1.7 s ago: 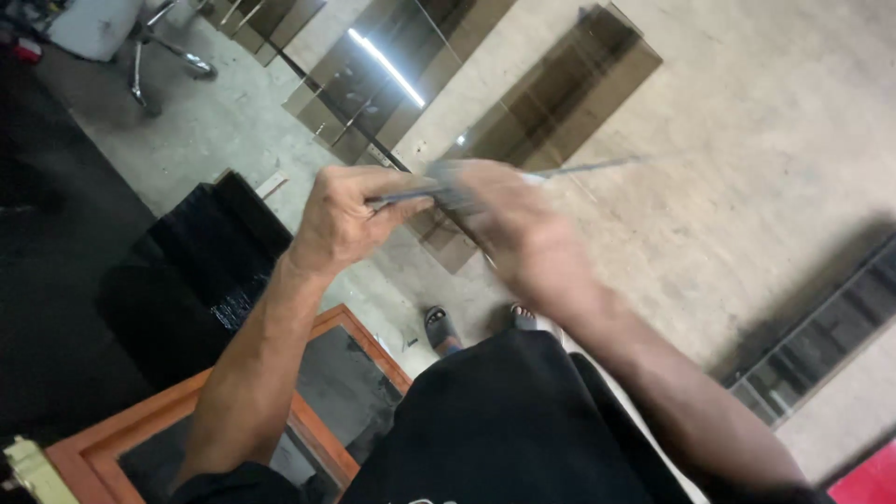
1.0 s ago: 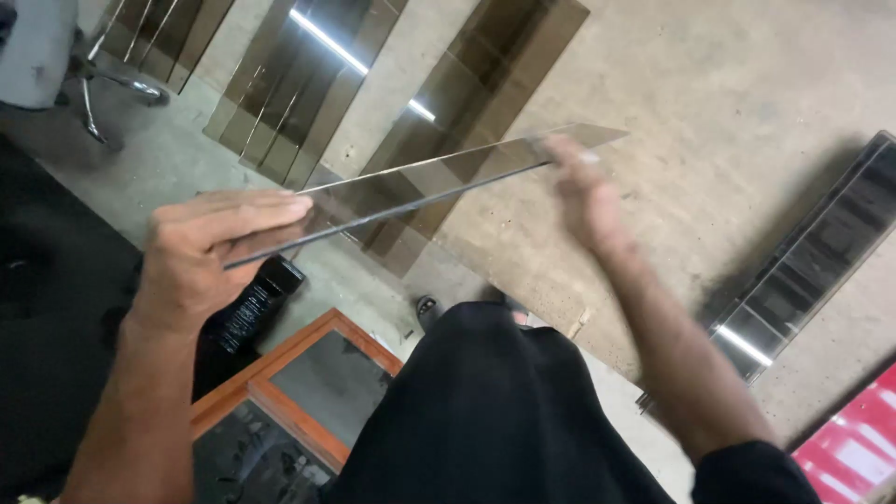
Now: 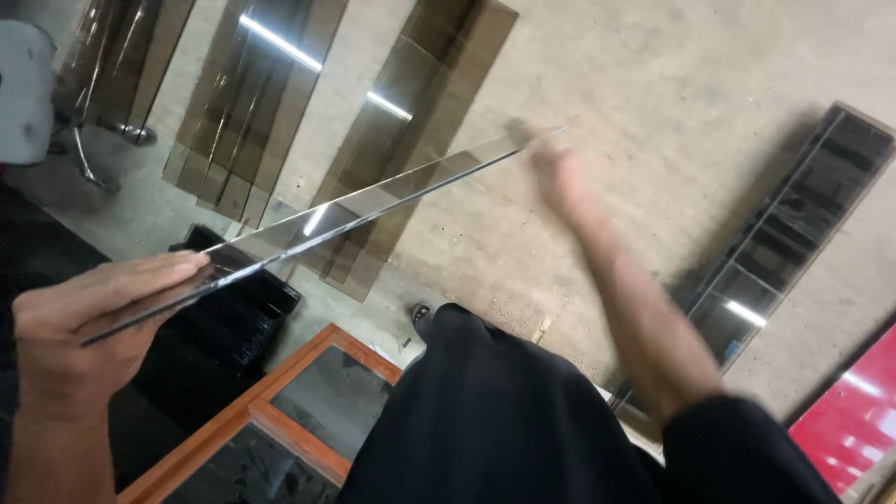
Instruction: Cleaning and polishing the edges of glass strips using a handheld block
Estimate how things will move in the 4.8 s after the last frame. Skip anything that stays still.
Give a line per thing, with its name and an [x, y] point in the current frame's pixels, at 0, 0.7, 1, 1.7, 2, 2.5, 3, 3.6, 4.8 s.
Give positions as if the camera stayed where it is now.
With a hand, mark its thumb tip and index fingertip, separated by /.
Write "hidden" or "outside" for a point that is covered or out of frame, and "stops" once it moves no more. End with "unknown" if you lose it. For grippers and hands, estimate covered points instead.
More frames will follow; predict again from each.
blue-grey sanding block: [538, 136] [318, 232] [141, 326] [461, 94] [131, 173] [624, 127] [553, 363] [534, 422] [534, 236]
tinted glass strip: [357, 210] [343, 228] [345, 212] [318, 166] [324, 167] [311, 206] [462, 174] [536, 176] [535, 162]
tinted glass strip: [409, 126] [409, 126] [409, 126] [409, 126] [409, 126] [409, 126] [409, 126] [409, 126] [391, 140]
left hand: [194, 281]/[196, 263] [178, 285]/[185, 287] [189, 297]/[179, 263] [155, 203]/[167, 199] [132, 211]/[117, 237] [155, 276]/[174, 269] [347, 263]/[356, 257] [456, 285]/[468, 304] [312, 263]/[320, 257]
right hand: [534, 143]/[514, 124] [334, 259]/[308, 229] [168, 375]/[124, 321] [456, 102]/[433, 71] [192, 218]/[69, 193] [646, 126]/[626, 113] [568, 369]/[571, 358] [545, 416]/[550, 401] [544, 236]/[542, 228]

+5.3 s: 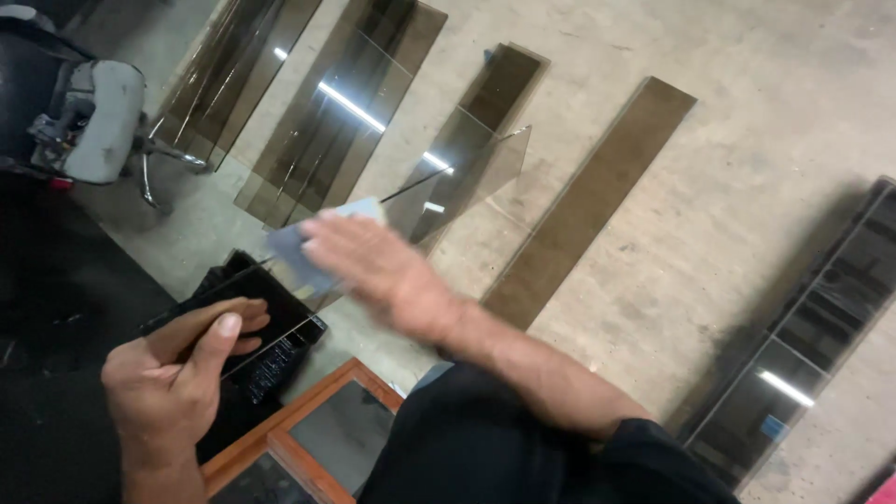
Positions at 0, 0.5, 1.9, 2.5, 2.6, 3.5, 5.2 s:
blue-grey sanding block: [319, 245] [470, 143] [310, 230] [166, 344] [226, 298] [470, 199] [562, 147]
tinted glass strip: [375, 249] [366, 234] [372, 239] [390, 236] [385, 241] [366, 247] [368, 246]
left hand: [232, 313]/[246, 303] [207, 286]/[222, 280] [228, 301]/[231, 296] [235, 325]/[235, 317] [210, 323]/[223, 319] [226, 326]/[217, 300] [210, 321]/[210, 298]
right hand: [360, 261]/[343, 235] [465, 150]/[437, 137] [296, 291]/[267, 233] [201, 373]/[169, 337] [256, 343]/[205, 310] [481, 228]/[459, 201] [580, 165]/[576, 172]

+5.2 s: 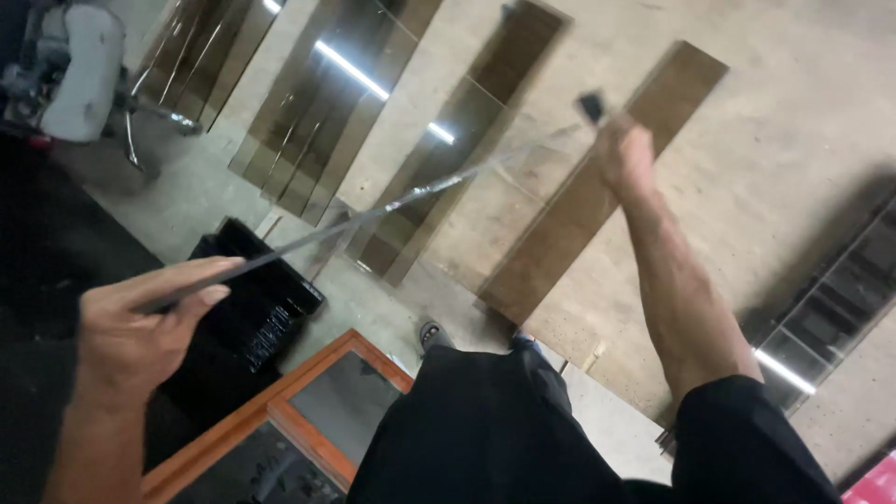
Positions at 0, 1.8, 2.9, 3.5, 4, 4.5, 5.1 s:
blue-grey sanding block: [594, 109] [596, 199] [418, 175] [322, 216] [238, 308] [219, 322] [301, 287]
tinted glass strip: [385, 210] [423, 93] [338, 250] [273, 288] [292, 296] [272, 306] [252, 319]
left hand: [227, 285]/[226, 260] outside/[228, 54] [166, 321]/[175, 316] [182, 332]/[194, 324] [207, 347]/[199, 339] [206, 341]/[218, 336] [191, 362]/[178, 346]
right hand: [611, 129]/[607, 136] [610, 198]/[599, 212] [430, 195]/[414, 172] [317, 273]/[295, 229] [257, 334]/[232, 307] [225, 356]/[195, 330] [336, 326]/[285, 296]

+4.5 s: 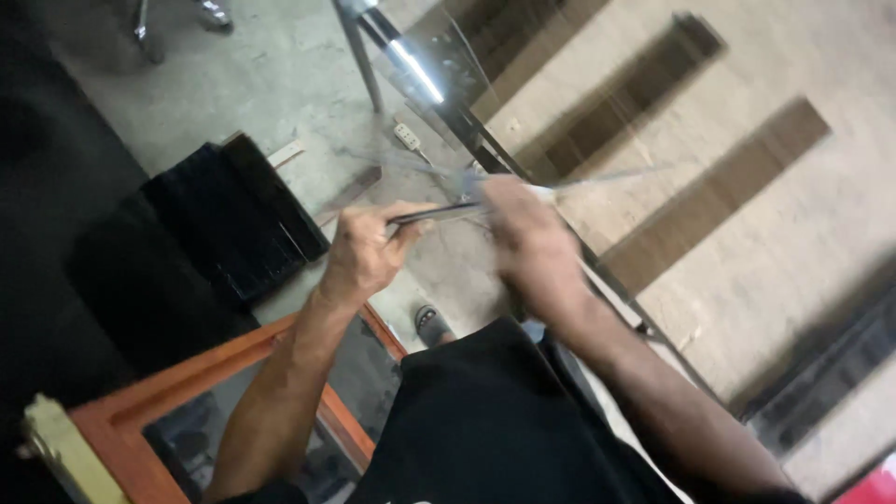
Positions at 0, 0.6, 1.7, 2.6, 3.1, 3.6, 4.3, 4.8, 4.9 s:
blue-grey sanding block: [497, 190] [564, 182] [680, 155] [538, 151] [653, 162] [795, 171] [745, 299] [755, 286] [754, 280]
tinted glass strip: [532, 193] [540, 197] [643, 153] [589, 175] [595, 164] [591, 154] [726, 168] [731, 186] [730, 182]
left hand: [437, 215]/[437, 215] [449, 227]/[457, 202] [473, 196]/[485, 179] [481, 184]/[460, 178] [500, 179]/[502, 158] [431, 177]/[434, 174] [624, 208]/[622, 206] [620, 261]/[611, 284] [607, 265]/[595, 292]
right hand: [482, 230]/[464, 193] [577, 231]/[553, 185] [700, 165]/[687, 147] [542, 214]/[526, 145] [671, 200]/[651, 163] [807, 184]/[783, 194] [770, 311]/[763, 305] [779, 291]/[768, 286] [775, 285]/[765, 280]

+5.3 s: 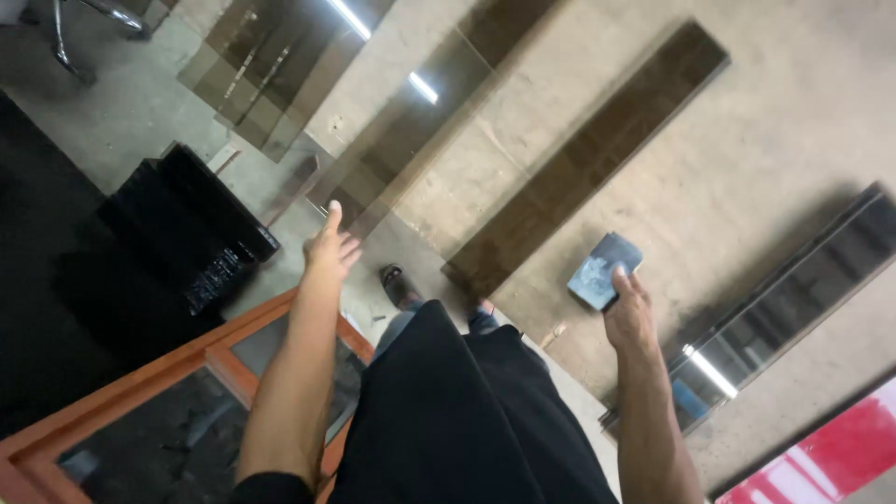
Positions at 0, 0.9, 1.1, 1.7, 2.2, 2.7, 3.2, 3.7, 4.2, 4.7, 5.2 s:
blue-grey sanding block: [603, 270] [605, 269] [605, 225] [322, 77] [517, 30] [386, 92] [116, 226] [252, 214] [214, 233] [447, 136] [513, 123]
tinted glass strip: [431, 91] [440, 101] [418, 100] [342, 134] [324, 120] [338, 151] [340, 159] [355, 188] [356, 180] [335, 188] [358, 190]
left hand: [340, 203]/[338, 230] [375, 183]/[382, 186] [336, 170]/[332, 169] [138, 164]/[153, 167] [119, 151]/[134, 157] [176, 214]/[175, 196] [190, 245]/[184, 226] [232, 264]/[232, 252] [231, 265]/[220, 256] [182, 262]/[193, 257] [193, 264]/[201, 248]
right hand: [617, 267]/[618, 258] [615, 266]/[615, 258] [619, 225]/[617, 216] [355, 83]/[331, 63] [504, 44]/[502, 18] [384, 127]/[375, 77] [158, 265]/[108, 226] [264, 242]/[233, 220] [241, 277]/[209, 243] [489, 157]/[479, 125] [527, 145]/[509, 111]

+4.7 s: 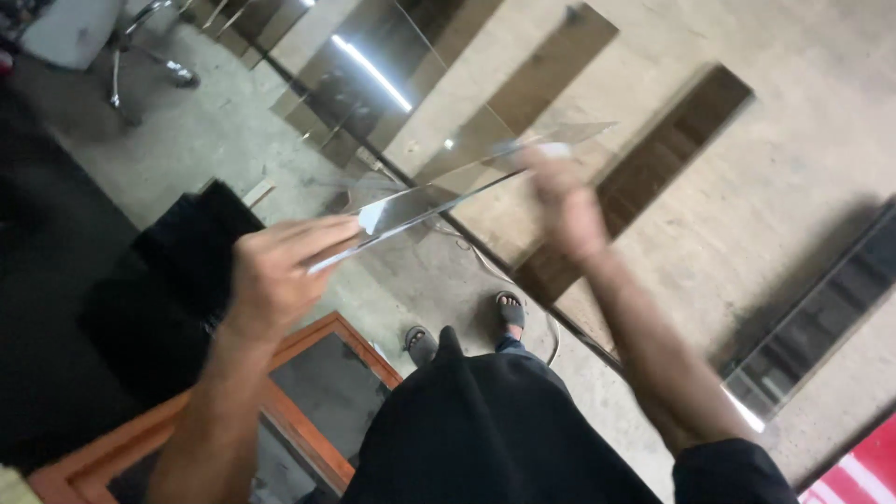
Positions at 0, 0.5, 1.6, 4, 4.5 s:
blue-grey sanding block: [529, 153] [582, 142] [442, 171] [665, 227] [614, 244]
tinted glass strip: [455, 189] [491, 185] [464, 178] hidden hidden
left hand: [354, 241]/[364, 236] [366, 242]/[378, 226] [371, 225]/[352, 212] unknown
right hand: [567, 170]/[560, 142] [596, 161]/[578, 133] [427, 214]/[401, 193] [680, 234]/[662, 255] [633, 242]/[624, 236]

